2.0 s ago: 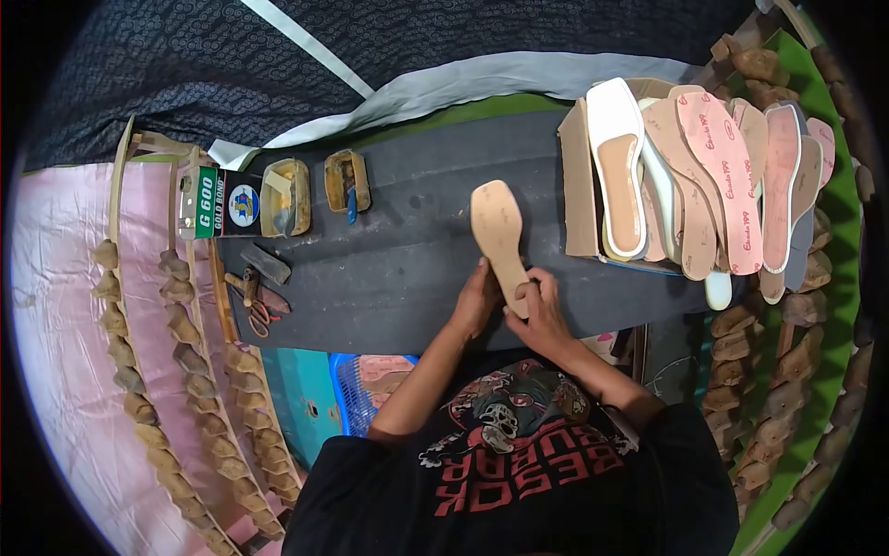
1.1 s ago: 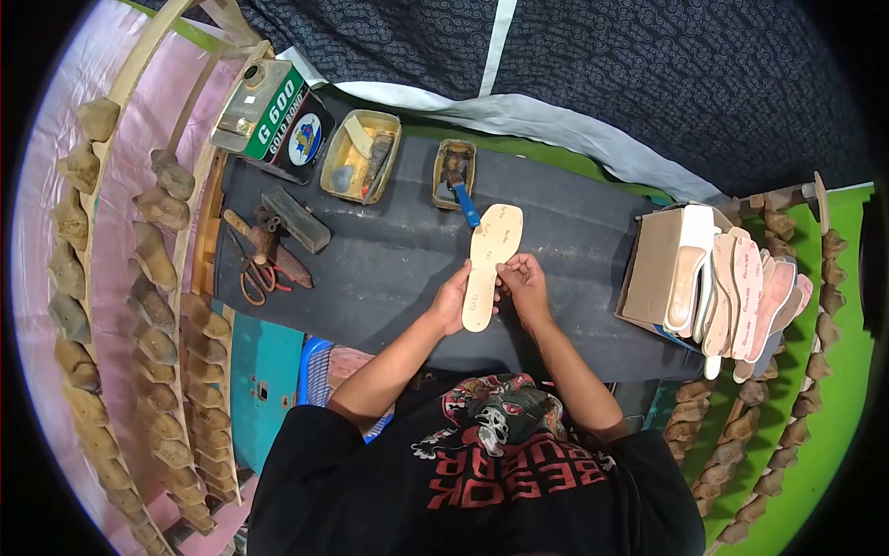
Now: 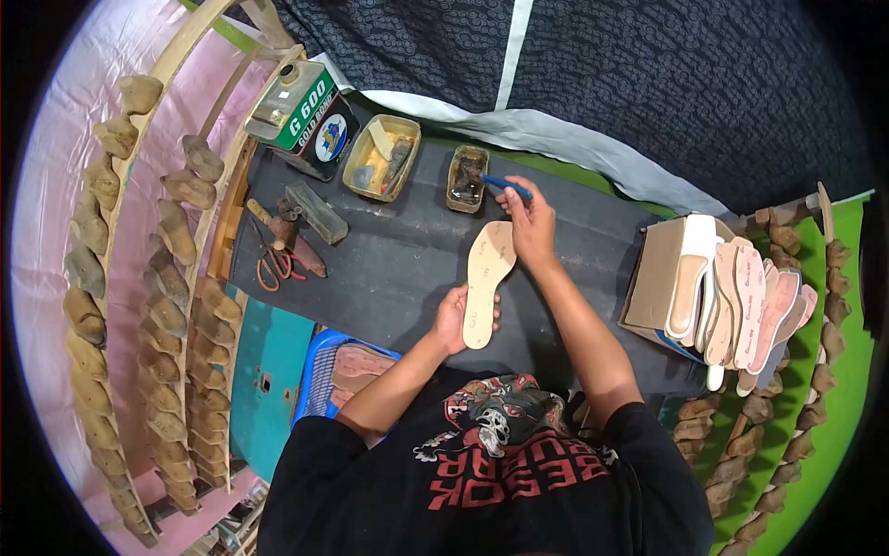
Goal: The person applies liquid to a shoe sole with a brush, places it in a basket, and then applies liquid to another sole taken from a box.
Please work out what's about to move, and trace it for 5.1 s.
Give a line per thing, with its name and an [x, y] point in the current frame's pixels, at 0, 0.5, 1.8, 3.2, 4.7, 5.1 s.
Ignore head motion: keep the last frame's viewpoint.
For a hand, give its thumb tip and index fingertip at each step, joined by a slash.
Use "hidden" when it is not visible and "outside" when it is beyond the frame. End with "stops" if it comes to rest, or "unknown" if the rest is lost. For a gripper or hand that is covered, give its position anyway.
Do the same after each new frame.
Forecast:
tan shoe sole: [485, 279] [519, 284] [543, 287] [549, 288] stops
blue-handled brush: [501, 185] [584, 234] [590, 245] [610, 249] [610, 250] [599, 258]
left hand: [467, 284]/[494, 287] [503, 289]/[518, 282] [529, 287]/[544, 280] [534, 290]/[550, 283] [525, 293]/[543, 287] [533, 294]/[548, 282]
right hand: [510, 189]/[509, 178] [597, 230]/[598, 231] [597, 246]/[604, 240] [610, 257]/[619, 249] [610, 255]/[618, 249] [600, 266]/[609, 257]

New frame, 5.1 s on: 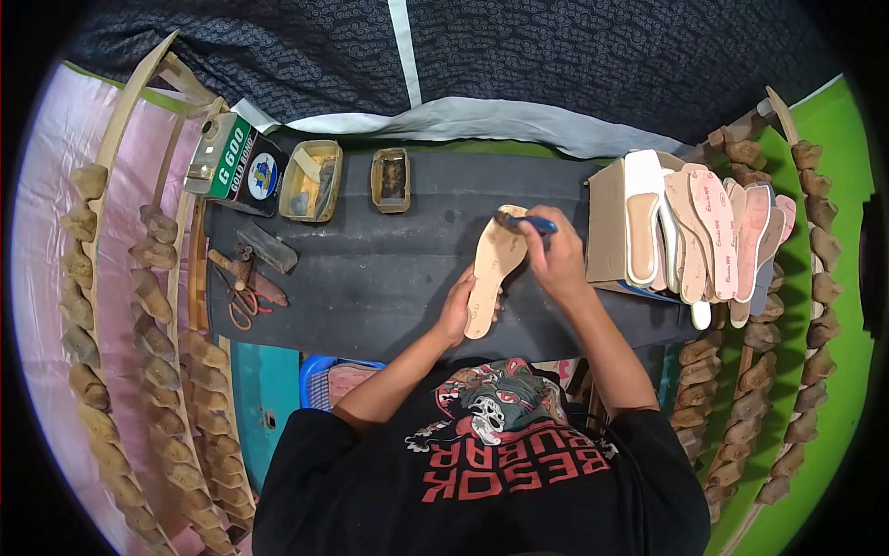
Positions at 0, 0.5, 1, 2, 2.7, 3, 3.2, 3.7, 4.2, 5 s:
tan shoe sole: [490, 271] [484, 274] [428, 277] [450, 264] [479, 263] [474, 260] [470, 264] [471, 259] [477, 266] [483, 272]
blue-handled brush: [525, 222] [508, 225] [407, 192] [454, 231] [495, 228] [508, 215] [490, 242] [516, 229] [531, 228] [515, 256]
left hand: [473, 275]/[490, 259] [467, 280]/[484, 265] [409, 290]/[425, 271] [431, 263]/[449, 250] [463, 267]/[475, 250] [456, 266]/[467, 247] [453, 269]/[462, 250] [452, 270]/[461, 249] [457, 277]/[469, 257] [464, 281]/[474, 259]
right hand: [522, 230]/[529, 218] [507, 230]/[511, 218] [406, 197]/[411, 185] [460, 229]/[464, 222] [499, 231]/[504, 222] [509, 220]/[513, 211] [496, 247]/[497, 237] [522, 231]/[524, 221] [535, 231]/[539, 222] [518, 261]/[521, 249]

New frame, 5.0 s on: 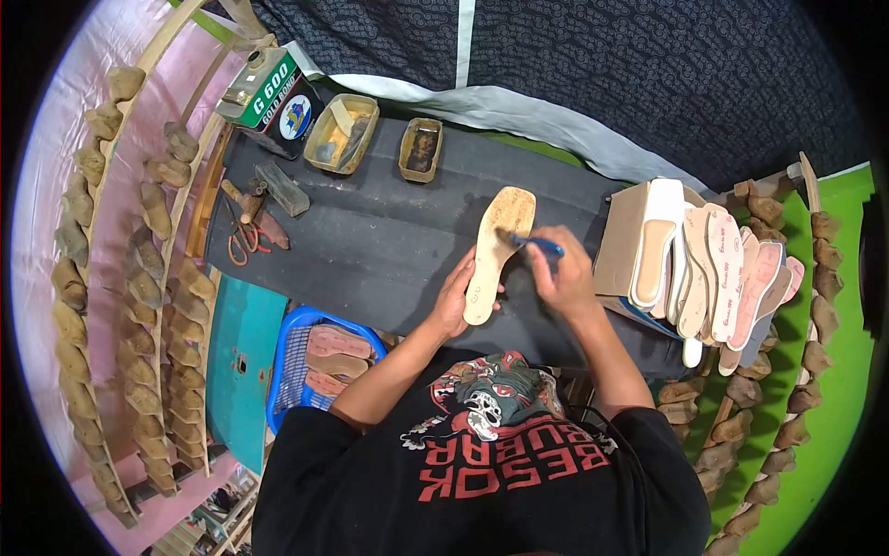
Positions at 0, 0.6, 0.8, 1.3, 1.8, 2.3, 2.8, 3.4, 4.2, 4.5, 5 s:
tan shoe sole: [492, 256] [494, 256] [495, 255] [498, 258] [498, 266] [449, 258] [411, 250] [432, 234] [483, 234] [475, 239] [484, 244]
blue-handled brush: [529, 243] [519, 251] [535, 233] [528, 232] [529, 227] [460, 168] [419, 143] [460, 167] [509, 240] [499, 228] [493, 233]
left hand: [472, 260]/[486, 243] [474, 260]/[488, 242] [475, 262]/[487, 242] [479, 266]/[490, 244] [478, 272]/[490, 250] [428, 267]/[442, 246] [385, 257]/[409, 243] [410, 243]/[428, 224] [457, 243]/[473, 225] [450, 250]/[467, 229] [461, 251]/[477, 233]
right hand: [531, 249]/[537, 237] [525, 255]/[531, 244] [536, 240]/[543, 229] [529, 240]/[537, 231] [529, 234]/[536, 223] [462, 167]/[468, 159] [417, 142]/[424, 138] [461, 162]/[466, 161] [512, 241]/[517, 235] [499, 232]/[505, 224] [495, 235]/[499, 226]

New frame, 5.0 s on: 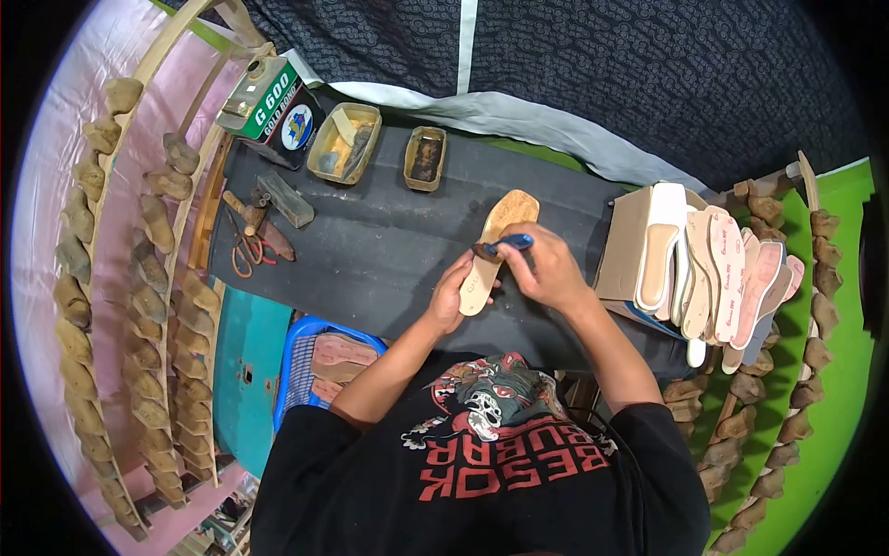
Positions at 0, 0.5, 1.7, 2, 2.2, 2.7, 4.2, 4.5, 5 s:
tan shoe sole: [492, 253] [498, 258] [495, 247] [489, 244] [493, 247] [459, 248] [482, 203] [498, 210] [506, 210]
blue-handled brush: [503, 245] [526, 220] [531, 201] [520, 226] [535, 209] [464, 159] [484, 256] [523, 238] [530, 244]
left hand: [469, 261]/[484, 242] [478, 261]/[492, 242] [471, 256]/[490, 232] [463, 254]/[484, 230] [464, 257]/[488, 234] [433, 264]/[451, 239] [454, 215]/[475, 199] [469, 226]/[490, 205] [476, 228]/[494, 206]
right hand: [505, 247]/[509, 238] [523, 223]/[530, 216] [528, 201]/[535, 194] [520, 226]/[526, 219] [533, 207]/[539, 202] [466, 157]/[469, 155] [487, 268]/[491, 252] [527, 247]/[531, 233] [532, 255]/[538, 240]

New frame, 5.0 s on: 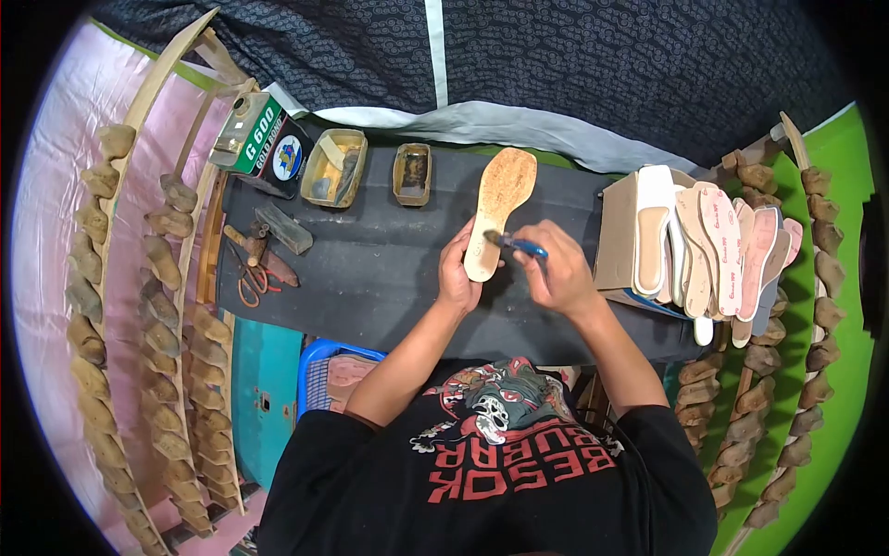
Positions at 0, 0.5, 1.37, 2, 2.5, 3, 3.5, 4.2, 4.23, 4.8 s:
tan shoe sole: [493, 214] [499, 221] [502, 225] [489, 218] [487, 219] [486, 220] [488, 214] [472, 237] [468, 241] [448, 250]
blue-handled brush: [515, 243] [525, 241] [525, 225] [498, 261] [503, 267] [495, 274] [495, 251] [451, 179] [445, 174] [415, 168]
left hand: [465, 234]/[482, 212] [469, 244]/[486, 220] [474, 247]/[490, 220] [460, 239]/[475, 211] [462, 241]/[476, 210] [462, 242]/[476, 211] [460, 240]/[475, 208] [440, 259]/[463, 239] [436, 263]/[459, 244] [420, 271]/[441, 255]
right hand: [519, 253]/[523, 238] [529, 248]/[532, 238] [524, 238]/[529, 225] [500, 266]/[502, 253] [503, 273]/[507, 260] [496, 281]/[499, 263] [496, 256]/[499, 243] [455, 181]/[459, 174] [449, 176]/[452, 170] [416, 167]/[423, 164]

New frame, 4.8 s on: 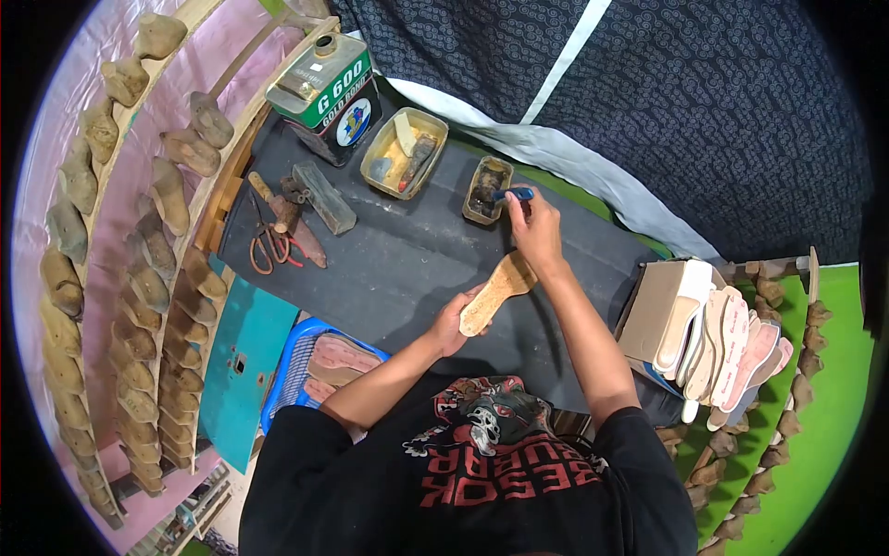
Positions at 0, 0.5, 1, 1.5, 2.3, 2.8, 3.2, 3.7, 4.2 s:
tan shoe sole: [506, 282] [535, 268] [556, 266] [572, 268] [577, 272] [579, 263] [575, 266] [576, 263] [588, 292]
blue-handled brush: [510, 195] [571, 271] [589, 297] [603, 317] [611, 329] [627, 336] [613, 344] [633, 323] [676, 284]
left hand: [474, 296]/[494, 283] [509, 274]/[528, 262] [532, 283]/[546, 259] [551, 283]/[566, 261] [558, 291]/[574, 266] [555, 284]/[572, 269] [552, 290]/[567, 267] [549, 289]/[566, 265] [555, 312]/[577, 298]
right hand: [513, 195]/[517, 193] [581, 268]/[578, 263] [591, 297]/[598, 293] [605, 316]/[612, 310] [610, 331]/[615, 326] [627, 334]/[633, 331] [613, 342]/[620, 336] [637, 321]/[644, 317] [682, 286]/[685, 281]

